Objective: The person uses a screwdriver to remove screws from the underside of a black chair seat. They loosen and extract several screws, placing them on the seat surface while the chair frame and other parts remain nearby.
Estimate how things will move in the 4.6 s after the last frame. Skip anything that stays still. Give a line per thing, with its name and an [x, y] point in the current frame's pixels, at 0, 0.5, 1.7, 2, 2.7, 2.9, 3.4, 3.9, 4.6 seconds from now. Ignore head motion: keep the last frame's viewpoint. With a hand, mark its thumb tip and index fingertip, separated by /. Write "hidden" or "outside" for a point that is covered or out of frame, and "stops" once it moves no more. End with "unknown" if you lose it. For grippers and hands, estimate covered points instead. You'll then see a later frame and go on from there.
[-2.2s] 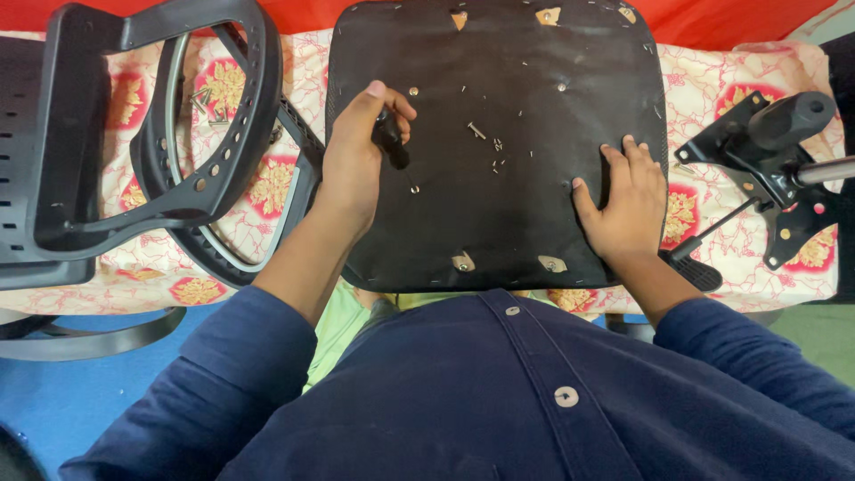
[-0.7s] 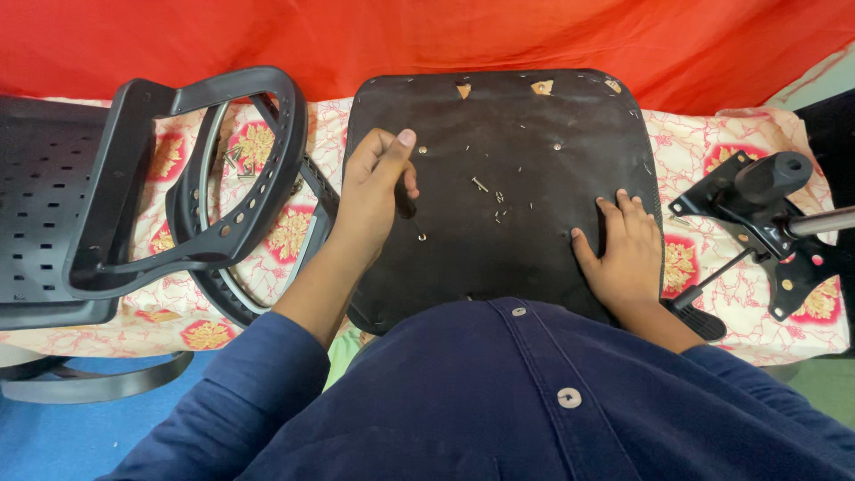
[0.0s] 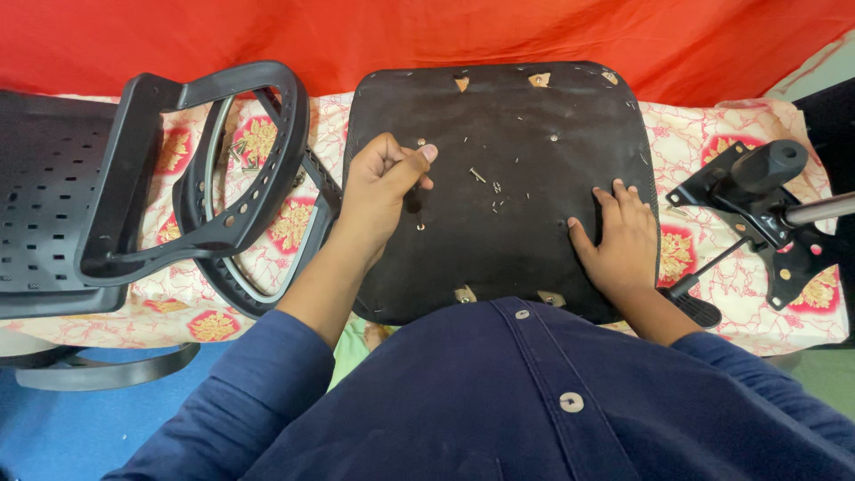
black-handled screwdriver: [412, 195] [409, 196] [415, 179] [418, 171] [400, 186] [396, 198] [389, 197] [415, 193] [401, 180]
left hand: [429, 153]/[407, 171] [421, 149]/[402, 168] [420, 124]/[433, 155] [454, 148]/[432, 165] [396, 139]/[405, 163] [395, 150]/[388, 173] [370, 138]/[391, 179] [426, 157]/[427, 177] [391, 132]/[411, 154]

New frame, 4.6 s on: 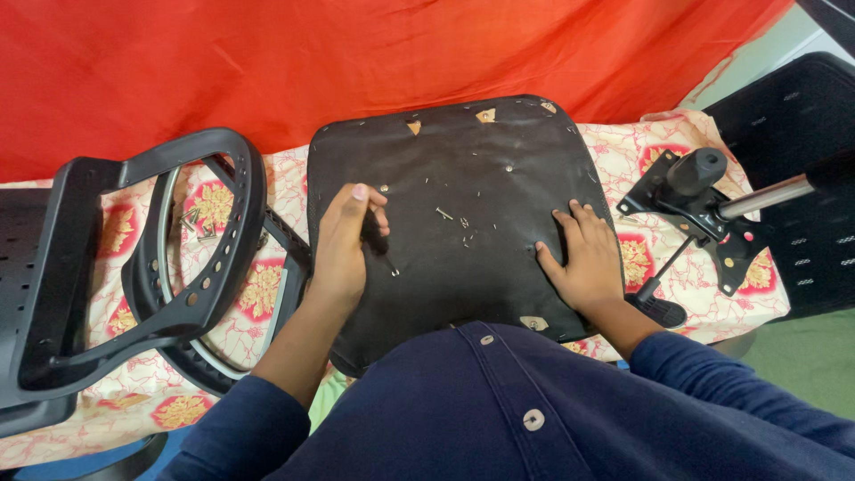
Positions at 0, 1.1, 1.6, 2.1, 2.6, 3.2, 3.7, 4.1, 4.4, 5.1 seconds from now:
black-handled screwdriver: [374, 235] [381, 244] [377, 234] [382, 228] [386, 232] [392, 234] [390, 242] [391, 234] [388, 232] [375, 227]
left hand: [358, 191]/[381, 208] [387, 203]/[385, 227] [366, 190]/[386, 207] [405, 208]/[395, 226] [413, 209]/[407, 226] [399, 184]/[408, 203] [400, 202]/[387, 216] [387, 187]/[395, 204] [385, 182]/[394, 201] [390, 188]/[390, 202]

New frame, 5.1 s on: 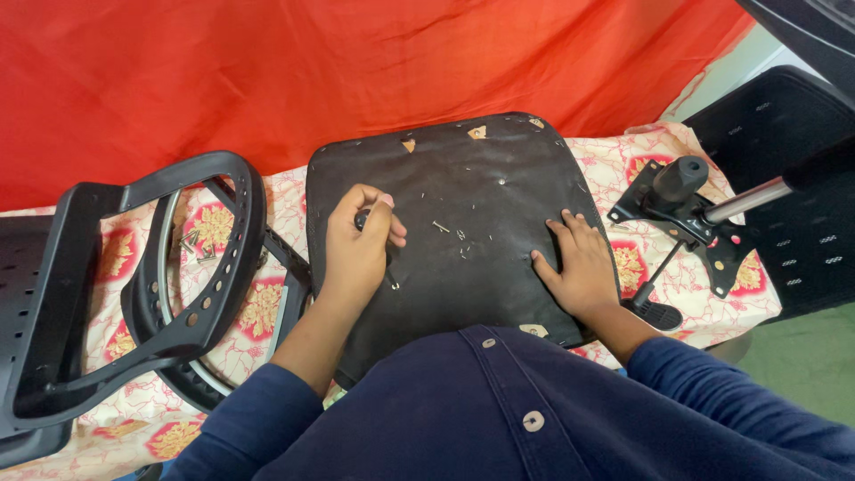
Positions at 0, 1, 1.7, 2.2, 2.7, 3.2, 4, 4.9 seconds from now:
black-handled screwdriver: [375, 238] [381, 244] [387, 247] [383, 240] [382, 235] [385, 249] [384, 247] [374, 256]
left hand: [388, 201]/[389, 214] [393, 201]/[391, 216] [404, 201]/[394, 221] [380, 189]/[396, 210] [404, 203]/[397, 226] [395, 210]/[389, 228] [378, 208]/[394, 223] [350, 222]/[381, 232]

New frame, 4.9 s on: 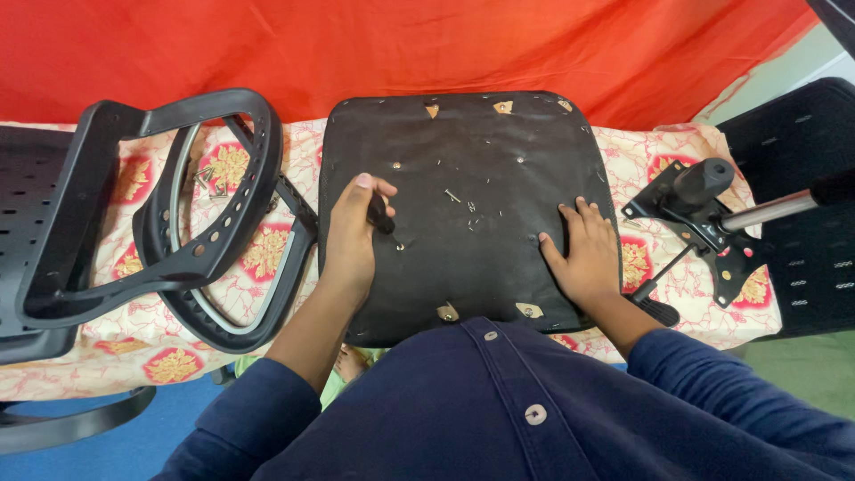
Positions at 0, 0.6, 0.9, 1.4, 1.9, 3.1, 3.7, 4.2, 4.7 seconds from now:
black-handled screwdriver: [381, 216] [368, 204] [376, 214] [373, 221] [389, 212] [379, 207] [391, 208] [387, 198] [401, 219]
left hand: [361, 178]/[390, 194] [380, 177]/[384, 188] [358, 161]/[376, 190] [375, 175]/[360, 196] [380, 162]/[393, 186] [394, 169]/[376, 184] [379, 162]/[394, 182] [414, 168]/[401, 187] [420, 179]/[406, 197]

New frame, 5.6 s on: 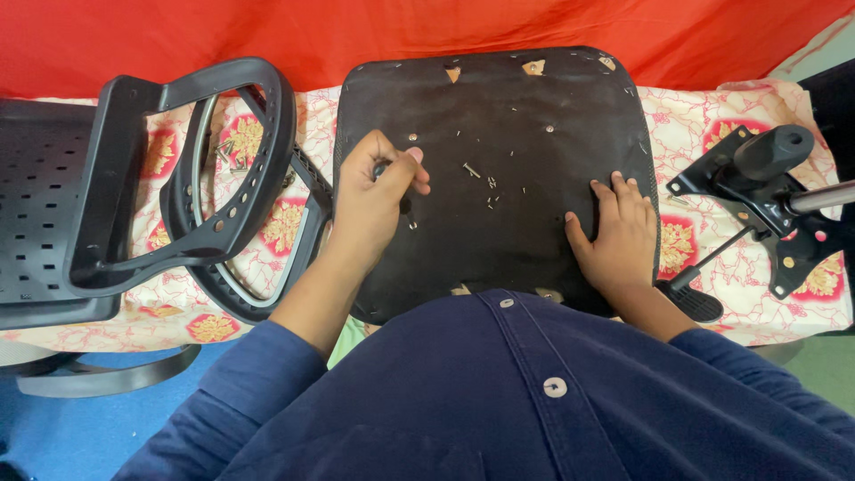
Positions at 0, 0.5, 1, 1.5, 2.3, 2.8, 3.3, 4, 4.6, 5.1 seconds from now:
black-handled screwdriver: [393, 187] [395, 191] [397, 193] [405, 193] [408, 187] [380, 180] [367, 201] [363, 190] [399, 191] [388, 198]
small silver screw: [413, 226] [413, 226] [413, 226] [413, 226] [413, 226] [413, 226] [413, 226] [423, 217] [429, 212] [433, 207]
left hand: [414, 151]/[403, 171] [397, 144]/[403, 169] [390, 137]/[402, 163] [420, 156]/[408, 174] [431, 147]/[419, 162] [402, 146]/[390, 164] [373, 172]/[383, 188] [398, 179]/[398, 172] [432, 230]/[433, 201] [433, 230]/[438, 205]
right hand: [570, 218]/[598, 183] [569, 217]/[598, 184] [570, 218]/[597, 183] [571, 217]/[598, 182] [572, 217]/[600, 182] [569, 215]/[598, 179] [553, 223]/[574, 180] [341, 223]/[364, 182] [384, 189]/[395, 168] [401, 185]/[371, 177]

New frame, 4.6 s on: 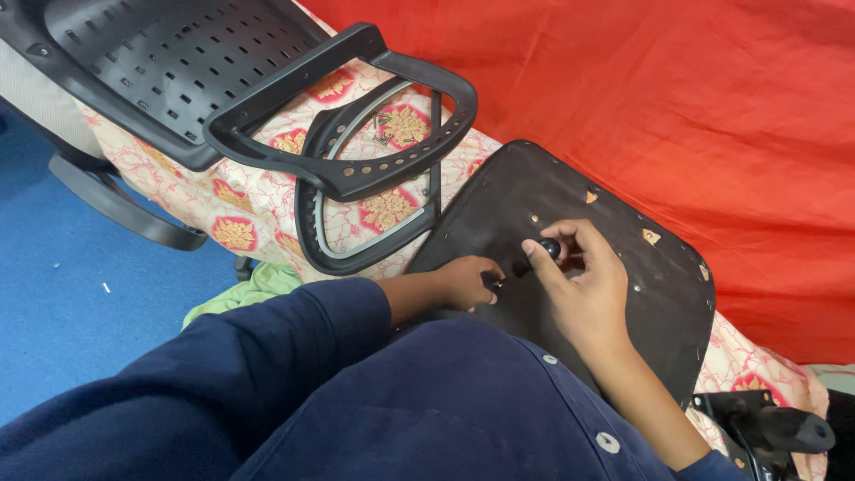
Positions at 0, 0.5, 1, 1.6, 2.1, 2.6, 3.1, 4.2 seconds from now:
black-handled screwdriver: [537, 255] [522, 254] [525, 267] [522, 268] [536, 253] [544, 254] [545, 259] [551, 257]
right hand: [528, 246]/[545, 237] [542, 253]/[521, 231] [549, 258]/[519, 268] [516, 239]/[525, 252] [523, 252]/[535, 240] [539, 259]/[548, 240] [529, 267]/[549, 243] [529, 255]/[554, 247]

